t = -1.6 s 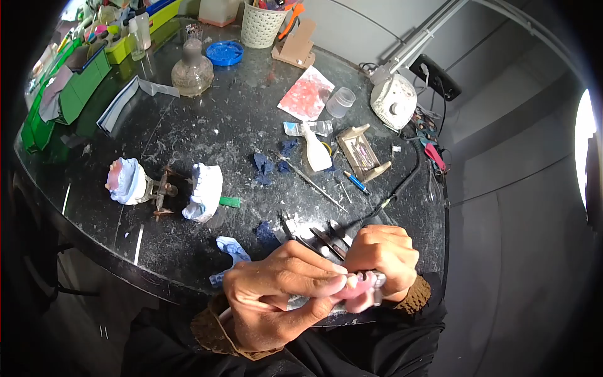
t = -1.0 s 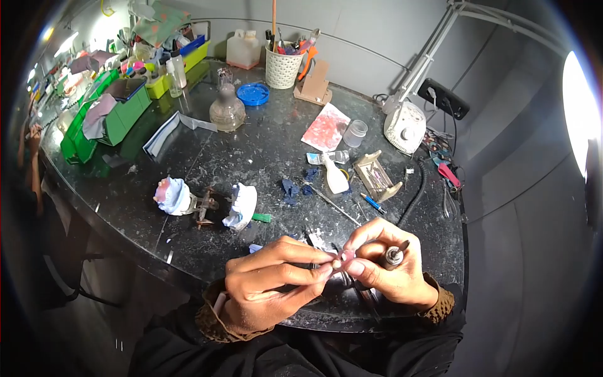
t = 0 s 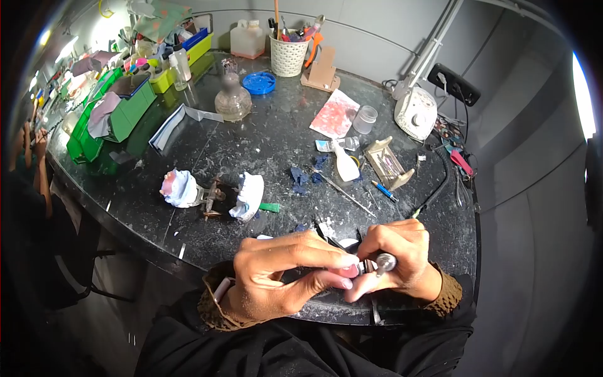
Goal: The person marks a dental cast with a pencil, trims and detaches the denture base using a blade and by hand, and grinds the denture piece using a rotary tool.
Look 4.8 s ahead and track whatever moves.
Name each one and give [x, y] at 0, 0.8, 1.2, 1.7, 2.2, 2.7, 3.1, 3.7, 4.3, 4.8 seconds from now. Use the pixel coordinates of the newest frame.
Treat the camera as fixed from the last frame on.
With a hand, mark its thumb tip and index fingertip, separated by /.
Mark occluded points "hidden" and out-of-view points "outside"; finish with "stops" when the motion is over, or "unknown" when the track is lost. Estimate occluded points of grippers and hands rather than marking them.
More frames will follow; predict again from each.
pink partial denture: [349, 270] [348, 268] [347, 265] [344, 253] [343, 256] [355, 271] [352, 270] [351, 264] [349, 264] [348, 258]
rotary tool handpiece: [385, 263] [372, 260] [370, 263] [394, 253] [411, 248] [379, 260] [372, 261] [374, 270] [375, 264] [381, 264]
left hand: [350, 278]/[346, 260] [351, 275]/[345, 258] [345, 271]/[342, 255] [331, 267]/[333, 242] [339, 262]/[337, 242] [340, 261]/[357, 260] [342, 257]/[355, 257] [341, 253]/[347, 261] [341, 254]/[343, 260] [338, 254]/[342, 249]
right hand: [342, 299]/[367, 261] [336, 288]/[362, 257] [337, 283]/[361, 255] [352, 252]/[350, 249] [380, 241]/[379, 245] [342, 293]/[364, 257] [341, 295]/[360, 258] [337, 292]/[368, 259] [341, 298]/[363, 259] [338, 288]/[363, 252]

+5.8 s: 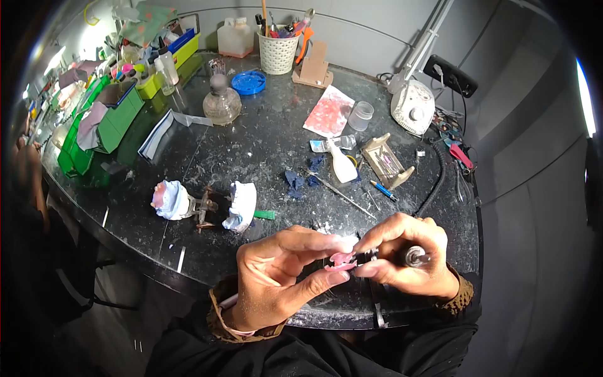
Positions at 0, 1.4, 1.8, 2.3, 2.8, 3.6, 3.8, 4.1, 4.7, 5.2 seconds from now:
pink partial denture: [341, 261] [337, 285] [338, 288] [338, 284] [336, 279] [333, 290] [335, 286] [335, 284] [340, 289] [349, 285]
rotary tool handpiece: [415, 256] [366, 285] [367, 280] [368, 283] [366, 277] [361, 291] [361, 281] [359, 283] [374, 271] [373, 278]
left hand: [339, 280]/[335, 242] [323, 293]/[329, 288] [329, 298]/[334, 290] [329, 291]/[329, 289] [326, 286]/[326, 288] [330, 288]/[326, 292] [326, 285]/[329, 288] [327, 286]/[327, 286] [335, 303]/[335, 282] [343, 305]/[345, 282]
right hand: [361, 267]/[357, 247] [333, 304]/[377, 273] [334, 304]/[377, 270] [335, 293]/[381, 270] [336, 284]/[379, 265] [331, 301]/[375, 274] [331, 294]/[375, 272] [328, 296]/[374, 274] [344, 308]/[375, 265] [342, 316]/[363, 274]

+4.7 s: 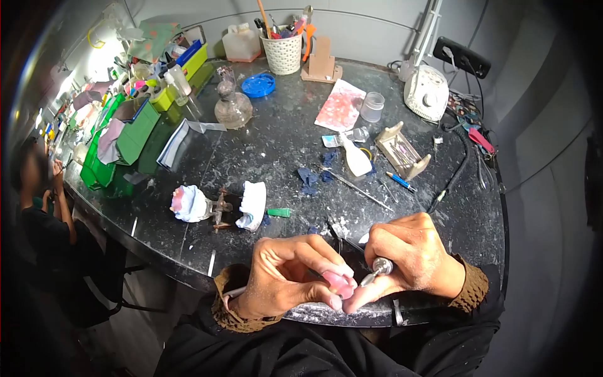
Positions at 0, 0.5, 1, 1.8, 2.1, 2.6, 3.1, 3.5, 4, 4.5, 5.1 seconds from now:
pink partial denture: [340, 285] [350, 281] [353, 282] [338, 276] [331, 274] [340, 279] [327, 290] [331, 287] [340, 282] [328, 286] [336, 291]
rotary tool handpiece: [382, 267] [380, 274] [388, 279] [399, 268] [400, 265] [407, 272] [383, 280] [395, 277] [400, 295] [393, 292] [370, 275]
left hand: [336, 299]/[334, 278] [344, 302]/[345, 278] [346, 302]/[345, 278] [342, 295]/[327, 268] [338, 289]/[325, 264] [332, 282]/[340, 251] [335, 301]/[318, 278] [334, 299]/[323, 272] [329, 296]/[330, 268] [336, 294]/[323, 269] [338, 298]/[330, 277]
right hand: [349, 305]/[382, 260] [347, 314]/[370, 270] [348, 309]/[379, 263] [352, 290]/[346, 272] [344, 292]/[351, 258] [355, 286]/[347, 270] [341, 326]/[375, 276] [339, 308]/[356, 260] [348, 272]/[345, 257] [339, 285]/[349, 259] [331, 295]/[381, 267]

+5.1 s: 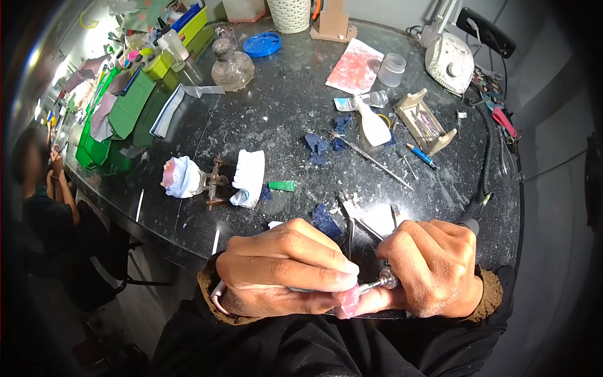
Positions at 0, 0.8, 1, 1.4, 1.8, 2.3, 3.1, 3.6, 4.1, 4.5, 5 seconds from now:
pink partial denture: [348, 301] [348, 296] [347, 296] [348, 297] [352, 294] [356, 290] [358, 284] [355, 288] [354, 290] [352, 286] [344, 263]
rotary tool handpiece: [389, 277] [387, 277] [386, 277] [389, 278] [389, 276] [393, 273] [394, 267] [392, 273] [394, 272] [413, 269] [437, 272]
left hand: [349, 309]/[340, 282] [350, 305]/[342, 281] [349, 306]/[343, 281] [345, 307]/[339, 283] [347, 296]/[340, 281] [347, 294]/[345, 275] [347, 293]/[343, 270] [346, 294]/[343, 273] [349, 290]/[344, 278] [349, 290]/[340, 272] [346, 278]/[338, 252]
right hand: [340, 299]/[403, 267] [343, 289]/[405, 263] [343, 289]/[402, 262] [343, 288]/[406, 265] [344, 288]/[409, 262] [350, 298]/[395, 256] [341, 292]/[399, 256] [344, 294]/[403, 261] [345, 281]/[412, 262] [353, 284]/[434, 259] [363, 275]/[371, 263]

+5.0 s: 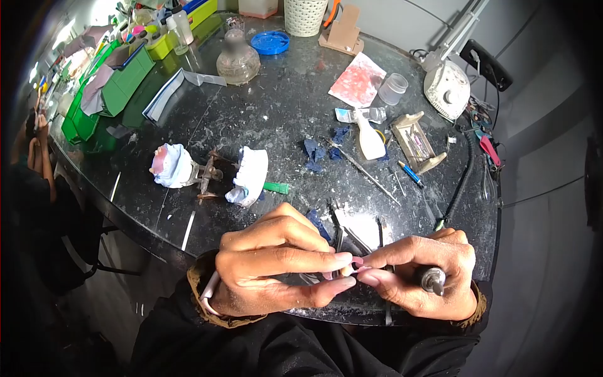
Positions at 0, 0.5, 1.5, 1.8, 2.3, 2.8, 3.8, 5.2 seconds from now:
pink partial denture: [347, 268] [345, 282] [345, 275] [346, 276] [347, 278] [345, 274] [355, 266] [344, 267]
rotary tool handpiece: [432, 279] [398, 278] [387, 269] [387, 271] [384, 278] [385, 273] [380, 274] [371, 278]
left hand: [347, 283]/[346, 257] [347, 288]/[357, 256] [344, 273]/[358, 242] [341, 273]/[357, 244] [344, 275]/[359, 251] [337, 269]/[359, 249] [353, 286]/[336, 271] [342, 268]/[315, 277]
right hand: [364, 280]/[371, 269] [344, 292]/[397, 263] [351, 270]/[399, 256] [357, 267]/[402, 259] [356, 277]/[401, 264] [354, 275]/[398, 258] [337, 308]/[389, 274] [329, 299]/[388, 276]

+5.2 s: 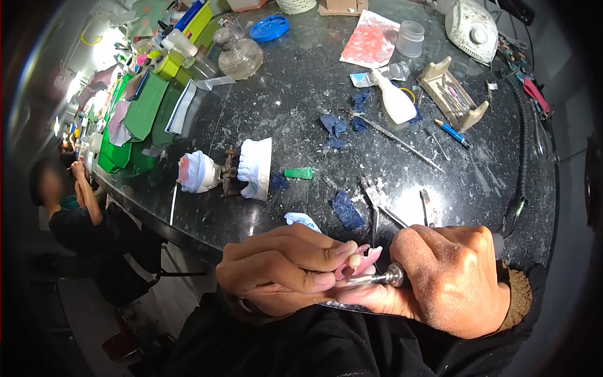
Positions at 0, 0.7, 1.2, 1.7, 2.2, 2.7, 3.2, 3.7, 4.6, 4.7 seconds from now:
pink partial denture: [358, 263] [354, 264] [358, 288] [355, 272] [355, 277] [354, 281] [352, 276] [357, 272] [354, 257] [355, 259]
rotary tool handpiece: [395, 275] [450, 261] [450, 280] [399, 268] [394, 274] [390, 278] [395, 266] [393, 271] [418, 319] [428, 305]
left hand: [359, 264]/[319, 277] [363, 277]/[319, 279] [343, 283]/[368, 249] [341, 286]/[346, 262] [341, 290]/[348, 272] [337, 294]/[346, 278] [336, 290]/[339, 276] [338, 279]/[345, 266] [337, 269]/[339, 246] [335, 265]/[342, 240]
right hand: [343, 300]/[416, 273] [382, 282]/[403, 251] [383, 307]/[407, 270] [369, 280]/[422, 250] [371, 274]/[420, 257] [366, 285]/[417, 258] [365, 276]/[414, 248] [378, 264]/[415, 245] [384, 279]/[382, 258] [377, 276]/[390, 251]

